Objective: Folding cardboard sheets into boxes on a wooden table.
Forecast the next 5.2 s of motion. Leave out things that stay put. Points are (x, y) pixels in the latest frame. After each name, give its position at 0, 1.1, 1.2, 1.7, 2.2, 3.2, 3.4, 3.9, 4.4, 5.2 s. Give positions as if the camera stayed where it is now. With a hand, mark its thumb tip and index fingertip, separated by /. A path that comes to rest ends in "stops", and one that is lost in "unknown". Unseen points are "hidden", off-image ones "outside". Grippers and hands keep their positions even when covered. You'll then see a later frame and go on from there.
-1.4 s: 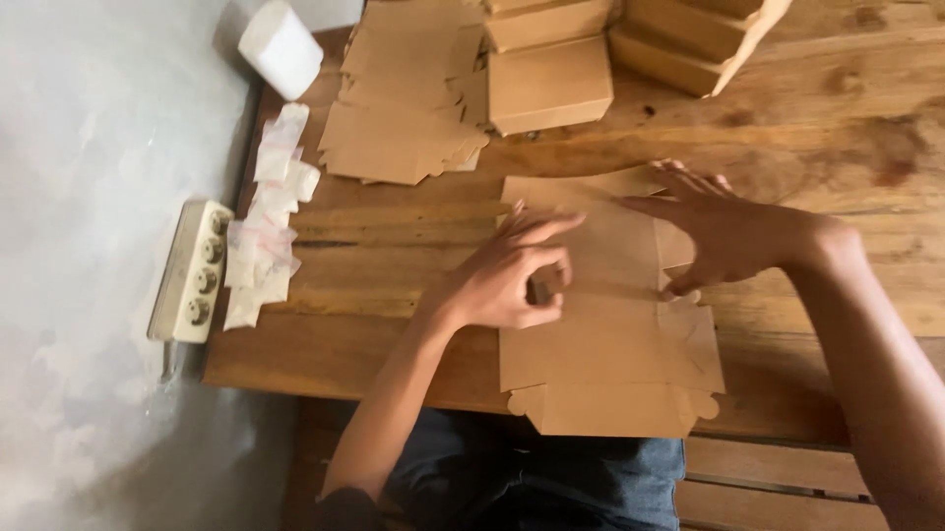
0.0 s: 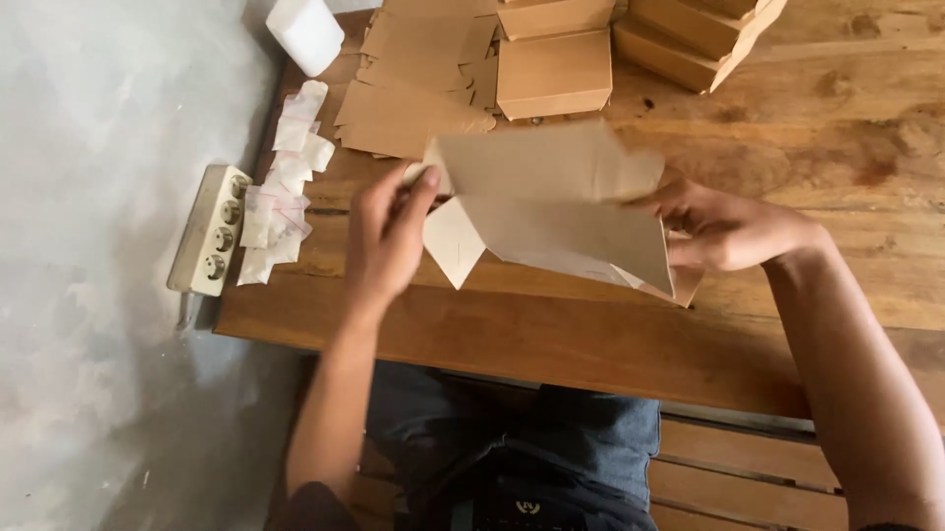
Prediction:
flat die-cut brown cardboard box sheet: (549, 218) (572, 266) (579, 270) (577, 288) (579, 290) (589, 279) (585, 276) (582, 277) (583, 274) (573, 279)
left hand: (437, 179)/(432, 217) (429, 170)/(467, 199) (424, 191)/(453, 202) (486, 264)/(433, 234) (503, 320)/(479, 301) (513, 298)/(481, 288) (508, 292)/(486, 290) (539, 314)/(519, 279) (547, 301)/(524, 255) (567, 290)/(560, 211)
right hand: (657, 253)/(626, 221) (613, 219)/(612, 227) (612, 220)/(652, 240) (619, 237)/(629, 243) (598, 264)/(613, 248) (641, 223)/(642, 210) (638, 225)/(640, 207) (636, 228)/(640, 207) (630, 215)/(638, 194) (583, 216)/(575, 190)

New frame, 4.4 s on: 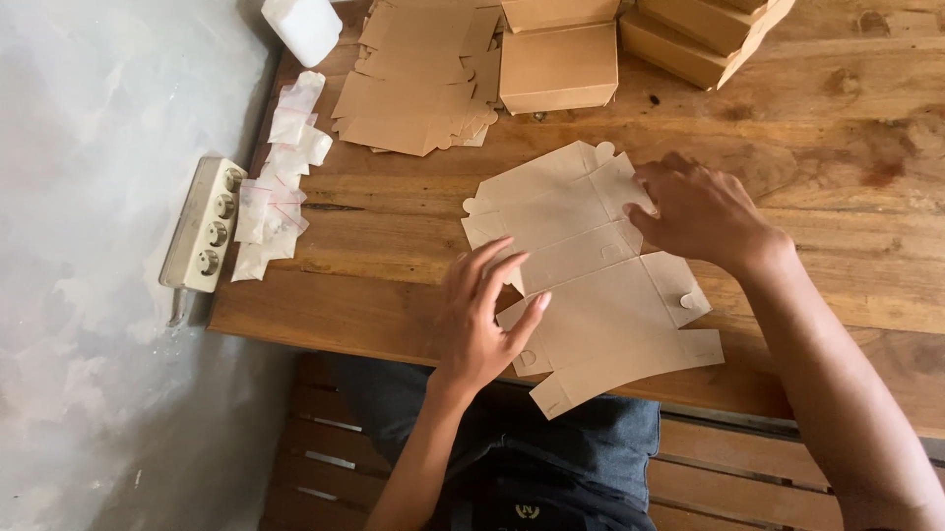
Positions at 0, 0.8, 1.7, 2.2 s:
flat die-cut brown cardboard box sheet: (586, 273) (576, 277) (555, 284) (556, 299)
left hand: (550, 300)/(527, 253) (570, 289)/(564, 208) (475, 276)/(507, 227) (570, 251)/(572, 185)
right hand: (634, 213)/(642, 192) (587, 214)/(579, 187) (564, 219)/(567, 182) (579, 253)/(597, 200)

